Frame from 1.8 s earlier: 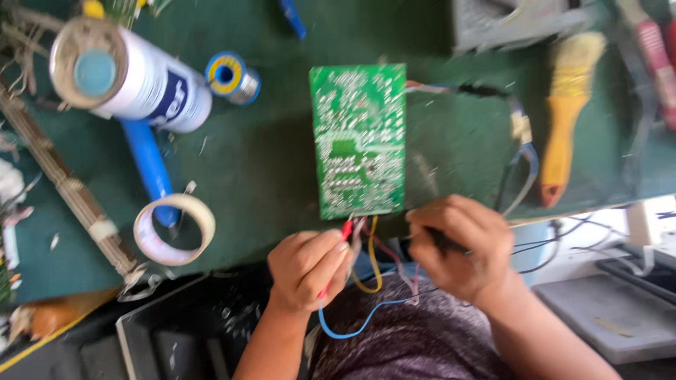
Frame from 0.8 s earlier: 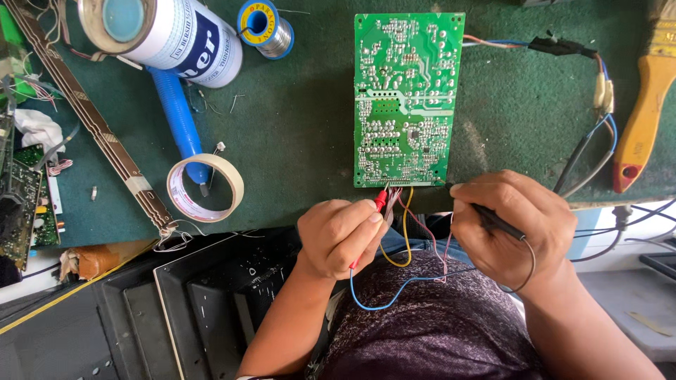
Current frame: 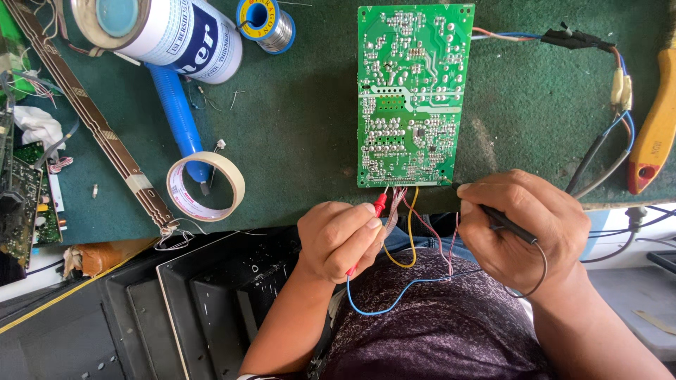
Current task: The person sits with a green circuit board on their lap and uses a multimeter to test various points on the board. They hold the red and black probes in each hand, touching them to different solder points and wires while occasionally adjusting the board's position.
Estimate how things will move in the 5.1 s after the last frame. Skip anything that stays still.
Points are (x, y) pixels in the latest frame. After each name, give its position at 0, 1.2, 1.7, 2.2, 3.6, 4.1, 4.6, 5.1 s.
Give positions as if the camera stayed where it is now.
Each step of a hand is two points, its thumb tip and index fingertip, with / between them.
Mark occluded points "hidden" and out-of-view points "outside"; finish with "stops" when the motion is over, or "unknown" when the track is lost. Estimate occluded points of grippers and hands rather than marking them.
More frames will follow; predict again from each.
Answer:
red multimeter probe: (368, 232) (371, 226) (371, 224) (364, 233) (330, 237) (312, 244) (313, 249) (308, 247)
black multimeter probe: (505, 222) (503, 224) (502, 221) (504, 220) (525, 246) hidden hidden hidden
left hand: (380, 231)/(371, 231) (381, 227)/(377, 224) (385, 224)/(378, 226) (374, 233)/(369, 233) (336, 239)/(333, 226) (313, 248)/(308, 231) (318, 254)/(314, 236) (312, 250)/(312, 234)
right hand: (474, 188)/(464, 195) (474, 197)/(468, 198) (470, 194)/(465, 200) (474, 191)/(464, 197) (492, 229)/(484, 224) (550, 342)/(518, 313) (643, 248)/outside (644, 262)/outside

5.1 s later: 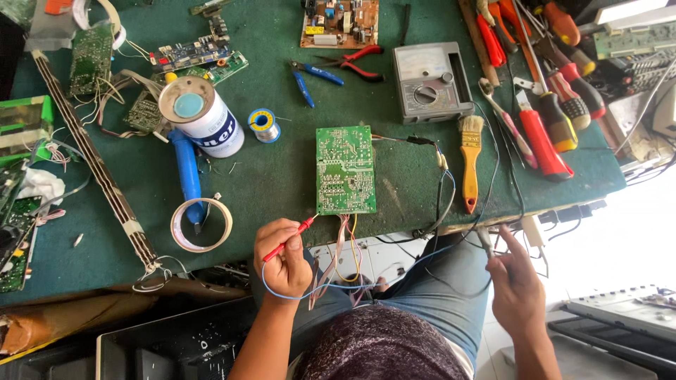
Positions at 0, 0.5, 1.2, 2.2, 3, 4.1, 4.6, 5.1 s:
red multimeter probe: (288, 240) (292, 240) (388, 288) hidden hidden hidden hidden (402, 284)
multimeter selector dial: (425, 96) (425, 96) (426, 93) (425, 113) stops
left hand: (291, 241)/(291, 231) (294, 242)/(293, 233) (394, 332)/(396, 302) (283, 208)/(279, 193) (321, 222)/(323, 219) unknown
right hand: (494, 261)/(504, 230) (449, 295)/(448, 284) (424, 94)/(432, 87) (427, 107)/(441, 112) (467, 248)/(471, 245) (498, 229)/(491, 186) (528, 253)/(534, 232) (417, 283)/(405, 272)

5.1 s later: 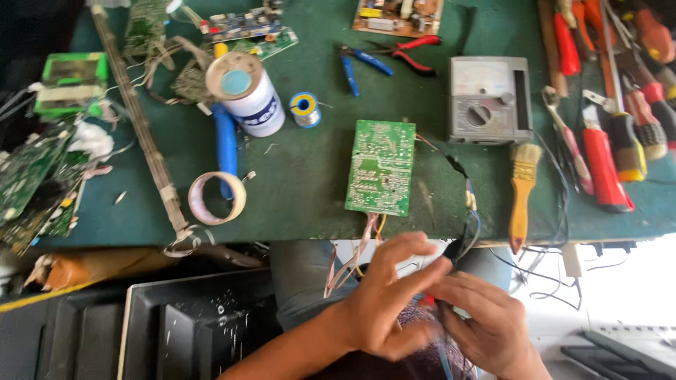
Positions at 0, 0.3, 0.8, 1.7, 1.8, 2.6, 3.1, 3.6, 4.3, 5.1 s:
red multimeter probe: (428, 300) (343, 257) (335, 205) (270, 182) (276, 195) (289, 167) (288, 167) (293, 174) (290, 175) (311, 201)
black multimeter probe: (452, 309) (470, 276) (496, 226) (572, 322) (572, 302) (509, 175) (510, 181) (508, 183) (514, 179) (513, 178)
left hand: (434, 329)/(441, 264) (347, 290)/(356, 297) (400, 244)/(361, 221) (304, 203)/(304, 185) (282, 215)/(291, 192) (286, 176)/(295, 162) (289, 169)/(296, 165) (301, 171)/(298, 165) (296, 173)/(297, 163) (318, 207)/(324, 198)
right hand: (444, 302)/(433, 289) (495, 269)/(507, 270) (455, 216)/(492, 208) (553, 291)/(510, 277) (550, 262)/(528, 259) (502, 164)/(496, 169) (501, 170)/(497, 176) (497, 173)/(493, 175) (504, 168)/(499, 163) (508, 166)/(496, 165)

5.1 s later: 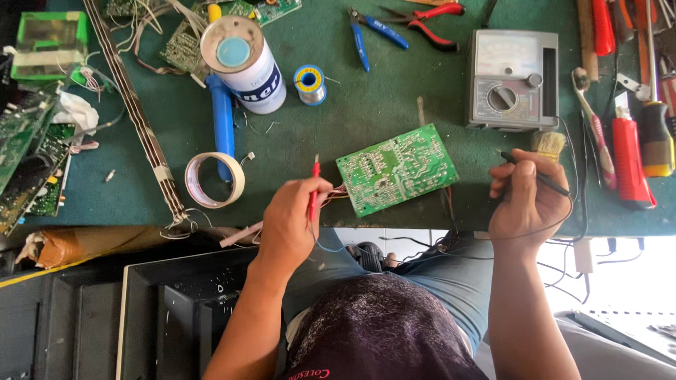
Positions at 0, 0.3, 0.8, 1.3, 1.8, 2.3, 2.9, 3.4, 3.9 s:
green circuit board with attached wires: (397, 170) (397, 170) (397, 170) (415, 179) stops
red multimeter probe: (314, 190) (322, 181) (319, 198) (328, 176) (336, 186) (362, 186) (363, 183) (372, 182) (375, 182)
black multimeter probe: (534, 173) (542, 176) (518, 199) (523, 226) (534, 197) (523, 239) (524, 232) (519, 236) (521, 238)
left hand: (321, 197)/(327, 188) (328, 187)/(334, 179) (333, 203)/(332, 196) (333, 184)/(336, 179) (341, 188)/(357, 169) (373, 187)/(373, 180) (374, 182)/(368, 179) (374, 184)/(377, 178) (376, 182)/(379, 177)
right hand: (530, 161)/(516, 158) (540, 165)/(524, 159) (506, 184)/(491, 176) (509, 213)/(493, 203) (535, 188)/(517, 179) (520, 237)/(519, 231) (524, 237)/(524, 225) (521, 247)/(520, 231) (528, 245)/(519, 231)

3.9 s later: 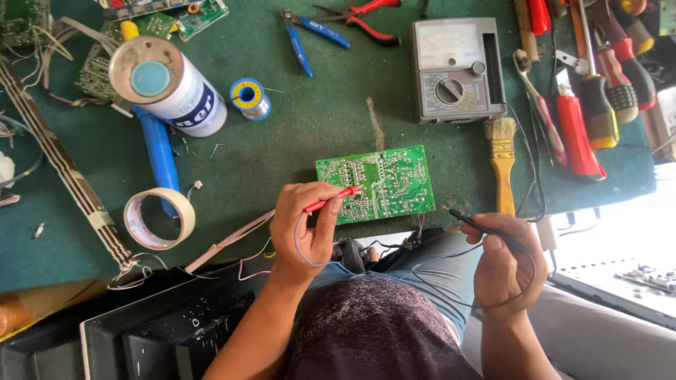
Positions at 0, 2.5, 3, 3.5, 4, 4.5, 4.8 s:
red multimeter probe: (332, 199) (315, 196) (305, 219) (289, 210) stops
black multimeter probe: (486, 230) (493, 156) (509, 165) (517, 161) (531, 171) (524, 171) (522, 169)
left hand: (333, 199)/(336, 193) (318, 186)/(329, 188) (303, 225)/(311, 207) (288, 227)/(294, 214) (289, 225)/(293, 211) (295, 212)/(295, 201) (295, 208)/(296, 201)
right hand: (494, 238)/(484, 222) (487, 151)/(481, 148) (498, 163)/(491, 158) (510, 156)/(506, 155) (524, 164)/(523, 158) stops

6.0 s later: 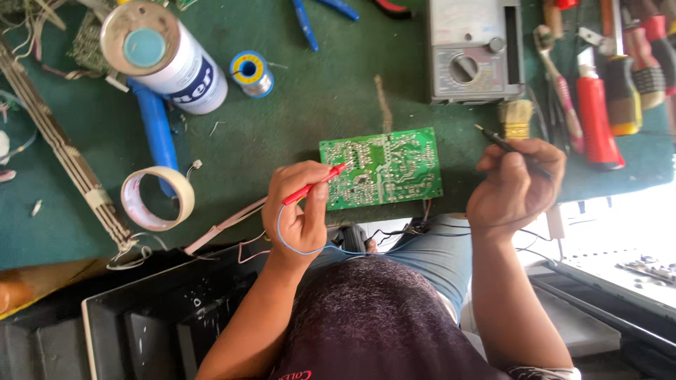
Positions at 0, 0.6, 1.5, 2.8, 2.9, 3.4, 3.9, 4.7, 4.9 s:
red multimeter probe: (314, 185) (317, 188) (316, 193) (309, 184) (309, 188) (305, 195) (299, 191) (300, 193) (292, 191)
black multimeter probe: (518, 155) (499, 213) (507, 208) (512, 172) (502, 166) (520, 76) (481, 64) (490, 80) hidden
multimeter selector dial: (464, 69) (464, 69) (464, 69) (464, 69) (464, 69) (464, 69) (454, 77) stops
left hand: (318, 187)/(324, 174) (327, 187)/(326, 183) (322, 193)/(319, 187) (312, 185)/(309, 180) (313, 192)/(308, 183) (309, 198)/(308, 185) (304, 194)/(303, 187) (303, 195)/(305, 186) (297, 194)/(297, 185)
right hand: (514, 156)/(520, 152) (499, 215)/(500, 209) (504, 210)/(505, 204) (497, 158)/(507, 163) (496, 160)/(495, 156) (482, 70)/(495, 62) (462, 74)/(468, 62) (463, 83)/(473, 60) (515, 123)/(534, 115)

